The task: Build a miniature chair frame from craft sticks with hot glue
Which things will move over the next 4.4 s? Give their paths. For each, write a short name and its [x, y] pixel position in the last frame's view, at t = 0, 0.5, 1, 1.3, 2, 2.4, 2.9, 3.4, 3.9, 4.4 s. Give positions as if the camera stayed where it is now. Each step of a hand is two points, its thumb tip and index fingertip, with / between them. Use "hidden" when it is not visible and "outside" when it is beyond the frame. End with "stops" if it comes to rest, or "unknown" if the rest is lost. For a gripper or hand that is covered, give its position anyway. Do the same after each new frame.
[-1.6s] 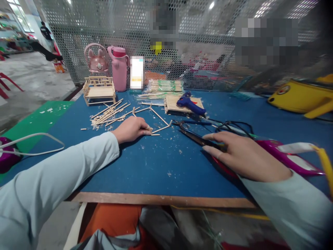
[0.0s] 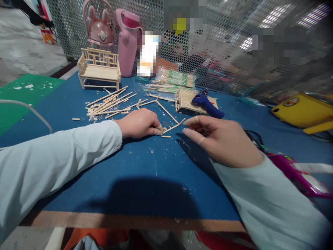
red and yellow handled scissors: [234, 159] [229, 157] [218, 155] [208, 153] [193, 152] [194, 154] [203, 159] [251, 161] [249, 160] [246, 159]
blue hot glue gun: [207, 105] [207, 105] [207, 105] [207, 105] [207, 105] [207, 105] [207, 105] [207, 105] [202, 100] [232, 86]
right hand: [184, 132]/[183, 131] [242, 164]/[233, 155] unknown

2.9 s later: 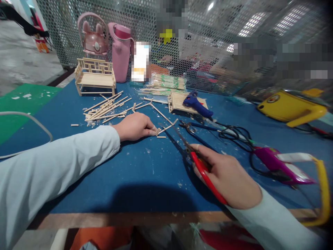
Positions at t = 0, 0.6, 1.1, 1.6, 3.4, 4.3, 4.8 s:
red and yellow handled scissors: [194, 156] [236, 155] stops
blue hot glue gun: [197, 105] [197, 105] [192, 101] [215, 89] hidden hidden [202, 94]
left hand: [155, 134]/[156, 133] [156, 133]/[155, 133] [157, 133]/[156, 134] [157, 133]/[157, 133] [152, 120]/[151, 124] [153, 123]/[153, 125] [155, 131]/[155, 132]
right hand: [195, 160]/[184, 147] [245, 167]/[237, 161] [197, 112]/[193, 105] [210, 90]/[206, 104] unknown

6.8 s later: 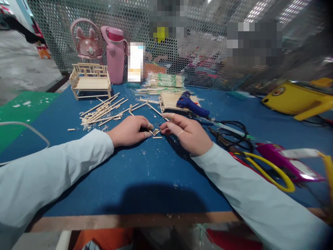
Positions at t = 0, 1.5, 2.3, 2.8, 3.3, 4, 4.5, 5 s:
red and yellow handled scissors: [235, 153] [235, 153] [235, 153] [239, 154] [262, 184] [207, 146] [213, 146] [219, 146]
short wooden stick piece: [157, 138] [157, 138] [157, 137] [157, 139] [159, 145] [167, 134] [161, 137] [161, 130]
left hand: [151, 134]/[154, 131] [138, 124]/[148, 121] [156, 139]/[150, 138] [155, 143]/[155, 141] [156, 143]/[152, 146] [169, 135]/[160, 144] [166, 131]/[159, 136] [154, 124]/[153, 118]
right hand: [166, 125]/[158, 119] [189, 107]/[190, 119] [227, 123]/[232, 145] [251, 168]/[241, 158] [262, 198]/[254, 177] [201, 148]/[193, 135] [166, 137]/[166, 140] [163, 133]/[162, 133]

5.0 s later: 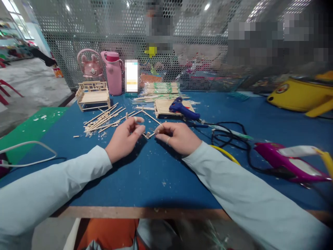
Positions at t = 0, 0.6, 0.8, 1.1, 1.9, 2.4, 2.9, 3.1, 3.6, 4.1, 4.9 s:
square craft stick frame: [145, 122] [144, 121] [144, 122] [144, 122] [145, 121] [145, 122] [145, 121] [145, 122] [145, 126] [147, 128] [149, 128]
short wooden stick piece: [153, 134] [149, 134] [149, 134] [149, 134] [149, 134] [148, 134] [146, 135] [149, 134] hidden hidden hidden
left hand: [145, 129]/[145, 124] [147, 138]/[149, 119] [147, 137]/[149, 119] [147, 137]/[149, 120] [146, 140]/[151, 124] [143, 137]/[147, 122] [142, 138]/[143, 135] [142, 138]/[143, 134] [136, 137]/[140, 136] [131, 142]/[141, 140] [132, 139]/[140, 135]
right hand: [155, 136]/[155, 136] [150, 135]/[149, 135] [150, 136]/[149, 136] [150, 136]/[149, 137] [150, 137]/[148, 138] [149, 137]/[147, 137] [148, 137]/[147, 138] [151, 136]/[152, 138] [164, 124]/[165, 128] [165, 126]/[165, 130] [150, 150]/[150, 155]

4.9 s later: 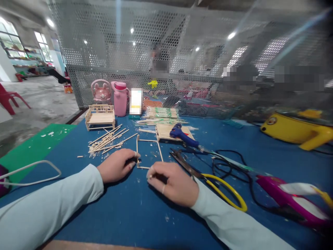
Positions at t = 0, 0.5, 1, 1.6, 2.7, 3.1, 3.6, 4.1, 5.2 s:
left hand: [133, 162]/[141, 158] [135, 166]/[141, 162] [140, 165]/[142, 166] [139, 166]/[141, 165] [135, 166]/[140, 166] [132, 162]/[140, 161] [133, 163]/[141, 163] [133, 162]/[139, 159] [137, 161]/[145, 161]
right hand: [151, 177]/[150, 182] [144, 167]/[143, 172] [142, 165]/[140, 168] [142, 166]/[140, 169] [141, 166]/[140, 166] [141, 166]/[140, 169] [141, 167]/[139, 168] [141, 166]/[140, 167] [145, 168]/[142, 167]

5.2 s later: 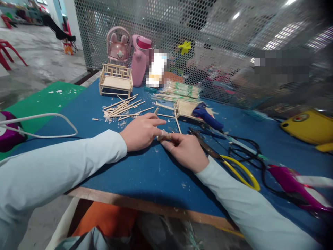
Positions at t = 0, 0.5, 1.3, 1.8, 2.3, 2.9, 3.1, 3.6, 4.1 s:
red and yellow handled scissors: [220, 157] [220, 157] [220, 157] [220, 157] [220, 157] [222, 160] [226, 161] [220, 160] [234, 175]
short wooden stick piece: hidden hidden hidden [181, 130] [183, 137] [185, 146] [187, 147] [186, 147] [190, 147]
left hand: [158, 133]/[166, 135] [156, 133]/[167, 135] [157, 138]/[167, 121] [166, 129]/[170, 123] [191, 134]/[183, 138] [197, 152]/[185, 152] [198, 153]/[185, 151] [199, 153]/[185, 151] [205, 153]/[188, 152]
right hand: [164, 141]/[160, 140] [162, 138]/[162, 143] [160, 139]/[159, 141] [177, 133]/[175, 140] [202, 155]/[213, 161] [222, 171]/[216, 157] [225, 175]/[219, 157] [215, 172]/[213, 153] [208, 180]/[212, 161]

